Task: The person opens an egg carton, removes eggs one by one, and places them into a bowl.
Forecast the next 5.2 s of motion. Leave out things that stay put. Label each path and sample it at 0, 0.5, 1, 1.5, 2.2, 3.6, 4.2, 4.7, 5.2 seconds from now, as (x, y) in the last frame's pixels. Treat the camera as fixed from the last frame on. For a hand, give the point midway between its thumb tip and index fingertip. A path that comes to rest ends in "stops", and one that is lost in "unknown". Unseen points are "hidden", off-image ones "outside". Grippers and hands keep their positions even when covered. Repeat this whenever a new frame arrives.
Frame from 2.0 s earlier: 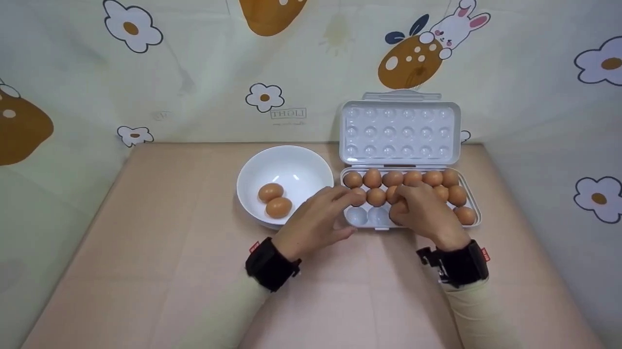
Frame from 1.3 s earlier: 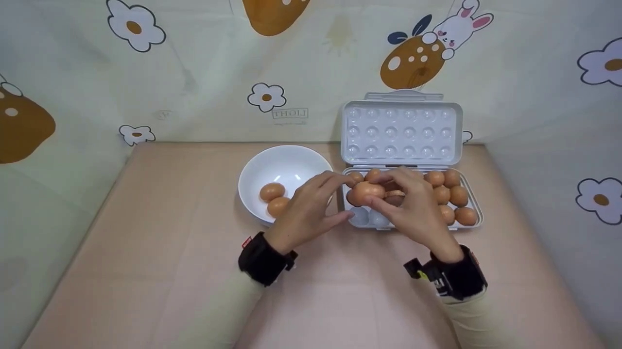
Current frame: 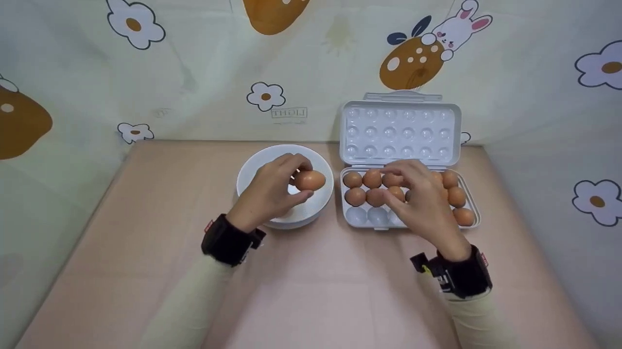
brown egg: (310, 180) (291, 172) (288, 182) (289, 188) (287, 191) (294, 190) stops
brown egg: hidden hidden hidden hidden hidden (419, 215) (418, 214) (418, 212) (386, 197)
left hand: (306, 185) (289, 177) (285, 185) (285, 190) (279, 192) (339, 210) (352, 225) (351, 222) (350, 210)
right hand: (378, 185) (385, 186) (386, 192) (385, 195) (385, 197) (413, 213) (415, 219) (417, 217) (381, 198)

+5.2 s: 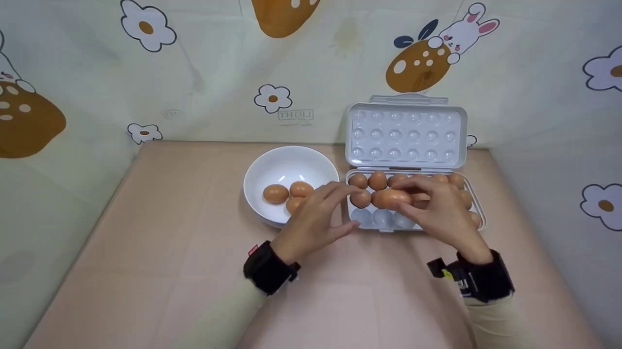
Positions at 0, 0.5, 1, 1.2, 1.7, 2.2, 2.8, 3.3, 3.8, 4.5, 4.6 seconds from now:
brown egg: (392, 199) (360, 211) (343, 202) (320, 190) (280, 191) (274, 201) (271, 206) (273, 208) (277, 208) hidden hidden
left hand: (355, 212) (360, 214) (341, 205) (318, 195) (280, 197) (272, 204) (271, 210) (271, 209) (273, 209) (309, 208) (317, 212)
right hand: (386, 200) (359, 211) (364, 206) (370, 202) (379, 196) (380, 199) (379, 199) (380, 200) (388, 198) (433, 200) (434, 203)

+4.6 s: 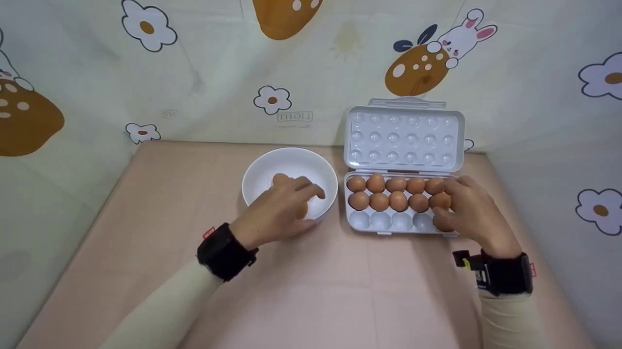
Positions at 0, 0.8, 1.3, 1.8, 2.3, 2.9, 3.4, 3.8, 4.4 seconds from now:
brown egg: (443, 222) (443, 221) (442, 220) (433, 210) (377, 202) (357, 213) (330, 197) (289, 174) (274, 180)
left hand: (315, 214) (361, 239) (362, 243) (357, 228) (355, 216) (359, 215) (332, 199) (292, 179) (270, 181)
right hand: (432, 205) (435, 219) (437, 219) (425, 211) (377, 202) (357, 212) (368, 205) (378, 199) (381, 198)

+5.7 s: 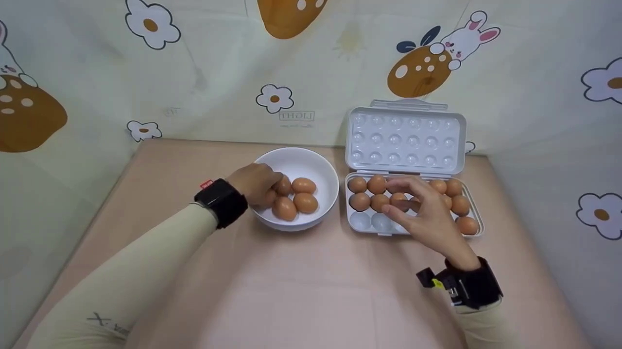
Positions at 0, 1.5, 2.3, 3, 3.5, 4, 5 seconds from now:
brown egg: (466, 226) (466, 226) (466, 224) (465, 224) (415, 207) (363, 209) (288, 191)
left hand: (272, 197) (337, 217) (361, 240) (360, 238) (356, 222) (357, 214) (287, 196)
right hand: (380, 200) (449, 203) (455, 228) (458, 227) (409, 208) (363, 212) (387, 194)

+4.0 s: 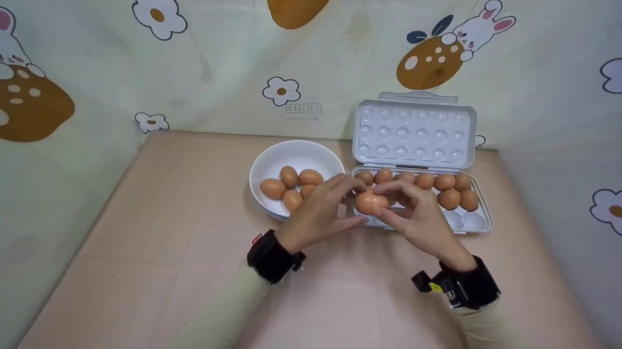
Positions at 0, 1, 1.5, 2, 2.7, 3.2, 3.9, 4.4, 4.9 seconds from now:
brown egg: (370, 203) (294, 183) (275, 194) (272, 197) stops
brown egg: (366, 195) (366, 195) (366, 195) (366, 195) (366, 195) (366, 195) (364, 195) (364, 195) (368, 182)
left hand: (363, 208) (293, 188) (275, 196) (271, 200) (275, 202) (285, 194) (322, 206) (327, 210) (324, 204)
right hand: (369, 206) (394, 188) (401, 187) (401, 187) (397, 189) (383, 191) (364, 199) (361, 202) (363, 189)

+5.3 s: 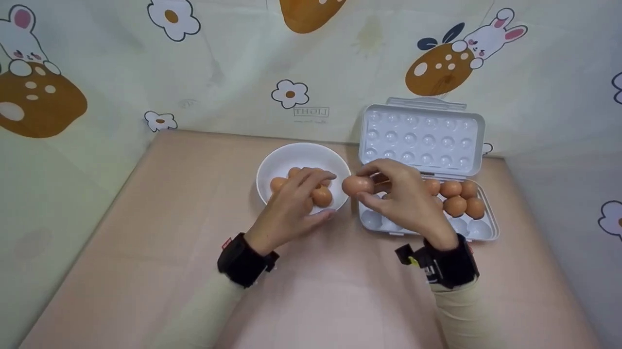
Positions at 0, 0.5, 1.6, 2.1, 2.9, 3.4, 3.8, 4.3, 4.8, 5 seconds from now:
brown egg: (358, 186) (333, 195) (292, 161) (285, 167) (279, 179) stops
left hand: (331, 198) (333, 199) (291, 167) (285, 169) (280, 173) (279, 177) (295, 177) (324, 191) (343, 208) (347, 213)
right hand: (353, 189) (333, 197) (354, 185) (354, 188) (354, 190) (359, 187) (374, 183) (381, 196) (383, 202) (384, 204)

